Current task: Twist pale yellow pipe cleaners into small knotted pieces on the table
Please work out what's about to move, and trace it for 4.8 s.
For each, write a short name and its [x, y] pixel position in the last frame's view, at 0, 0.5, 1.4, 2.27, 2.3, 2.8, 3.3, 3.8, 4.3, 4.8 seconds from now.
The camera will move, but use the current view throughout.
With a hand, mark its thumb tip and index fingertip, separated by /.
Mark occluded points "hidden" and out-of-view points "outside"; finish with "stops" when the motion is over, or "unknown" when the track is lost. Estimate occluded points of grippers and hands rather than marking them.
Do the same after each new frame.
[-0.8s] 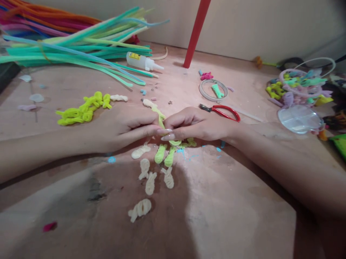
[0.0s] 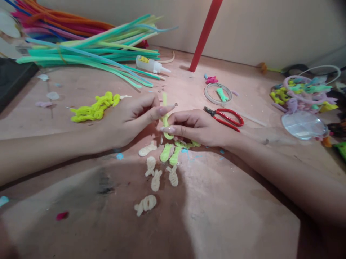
pale yellow pipe cleaner: [165, 121] [164, 112] [161, 109] [163, 112] [163, 112] [163, 112] [164, 118] [161, 110] [159, 114] [164, 112]
left hand: [170, 107]/[152, 123] [170, 107]/[155, 107] [172, 103]/[156, 104] [173, 110]/[160, 105] [172, 110]/[159, 104] [178, 111]/[159, 107] [176, 113]/[164, 110] [171, 105]/[154, 100] [169, 108]/[151, 107] [177, 111]/[160, 108]
right hand: [159, 133]/[169, 140] [158, 125]/[164, 133] [158, 117]/[164, 118] [160, 117]/[161, 120] [160, 117]/[162, 118] [163, 116]/[167, 115] [158, 127]/[162, 130] [169, 126]/[163, 118] [166, 131]/[159, 133] [151, 121]/[159, 130]

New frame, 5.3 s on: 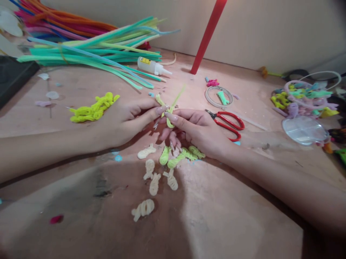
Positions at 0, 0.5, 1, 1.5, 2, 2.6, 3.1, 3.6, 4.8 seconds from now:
pale yellow pipe cleaner: [169, 115] [170, 117] [169, 118] [169, 121] [164, 127] [165, 130] [163, 130] [165, 119] [169, 121]
left hand: [167, 112]/[160, 127] [161, 116]/[161, 123] [164, 115]/[164, 126] [161, 118]/[160, 123] [172, 115]/[156, 128] [175, 122]/[155, 131] [174, 122]/[155, 130] [174, 128]/[161, 134] [167, 130]/[167, 137]
right hand: [160, 115]/[166, 128] [159, 115]/[164, 129] [158, 118]/[165, 130] [155, 121]/[165, 133] [151, 131]/[162, 140] [154, 134]/[153, 142] [149, 138]/[161, 144] [157, 131]/[172, 132] [153, 119]/[178, 131]

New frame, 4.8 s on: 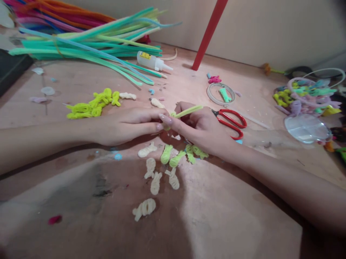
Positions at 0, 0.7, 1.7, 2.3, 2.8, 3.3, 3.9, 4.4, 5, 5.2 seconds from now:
pale yellow pipe cleaner: [171, 118] [174, 118] [171, 124] [171, 125] [172, 126] [176, 119] [174, 121] [172, 125] [169, 116] [173, 110]
left hand: [168, 127]/[168, 135] [164, 122]/[173, 127] [160, 131]/[161, 134] [163, 132]/[162, 131] [166, 129]/[157, 132] [178, 107]/[166, 123] [173, 110]/[162, 124] [184, 114]/[159, 129] [178, 112]/[174, 120] [170, 109]/[168, 123]
right hand: [155, 116]/[180, 129] [168, 114]/[180, 127] [155, 108]/[176, 133] [156, 114]/[180, 132] [160, 113]/[181, 134] [173, 97]/[177, 124] [163, 123]/[170, 131] [158, 127]/[170, 139] [157, 108]/[168, 126] [162, 112]/[170, 125]

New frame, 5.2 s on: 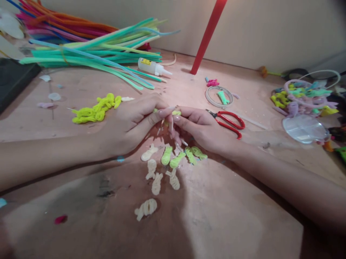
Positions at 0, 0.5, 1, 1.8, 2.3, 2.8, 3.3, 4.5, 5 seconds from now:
pale yellow pipe cleaner: [173, 114] [172, 122] [174, 121] [169, 121] [171, 124] [170, 122] [168, 126] [168, 117] [166, 113]
left hand: [170, 112]/[168, 126] [168, 136]/[170, 140] [169, 135]/[169, 138] [181, 130]/[157, 141] [182, 133]/[155, 143] [177, 127]/[159, 140] [168, 113]/[155, 127] [175, 106]/[161, 124] [166, 115]/[159, 129]
right hand: [162, 116]/[171, 128] [167, 117]/[176, 132] [169, 111]/[166, 95] [166, 121]/[175, 128] [168, 124]/[191, 139] [168, 112]/[173, 139] [168, 116]/[179, 138] [170, 113]/[179, 131] [166, 111]/[173, 131]

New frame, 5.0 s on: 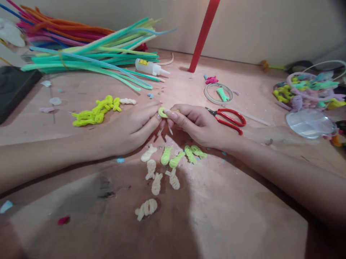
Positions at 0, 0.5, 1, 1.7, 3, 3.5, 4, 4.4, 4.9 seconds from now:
left hand: [164, 115]/[158, 128] [162, 123]/[156, 118] [165, 121]/[157, 114] [164, 110]/[153, 123] [162, 109]/[152, 126] [158, 120]/[149, 130] [160, 120]/[151, 132] [159, 123]/[151, 132] [162, 116]/[156, 128]
right hand: [162, 111]/[171, 130] [161, 108]/[176, 130] [154, 118]/[171, 133] [159, 122]/[160, 135] [160, 125]/[167, 138] [161, 124]/[166, 137] [161, 125]/[166, 138] [158, 127]/[166, 139] [161, 123]/[170, 137]

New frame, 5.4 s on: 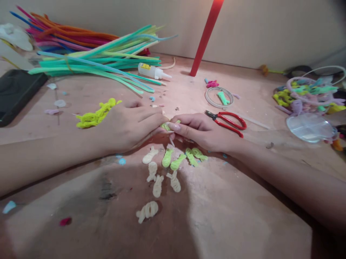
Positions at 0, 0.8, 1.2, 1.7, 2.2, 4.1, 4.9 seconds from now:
pale yellow pipe cleaner: [169, 127] [169, 126] [168, 124] [167, 124] [165, 119] [189, 173] [189, 173]
left hand: [164, 131]/[164, 128] [165, 131]/[163, 129] [160, 124]/[154, 133] [161, 123]/[149, 131] unknown
right hand: [164, 126]/[173, 141] [167, 126]/[172, 140] [163, 131]/[169, 144] [162, 130]/[163, 146] [162, 125]/[168, 139] [219, 140]/[212, 134] [204, 136]/[193, 137]

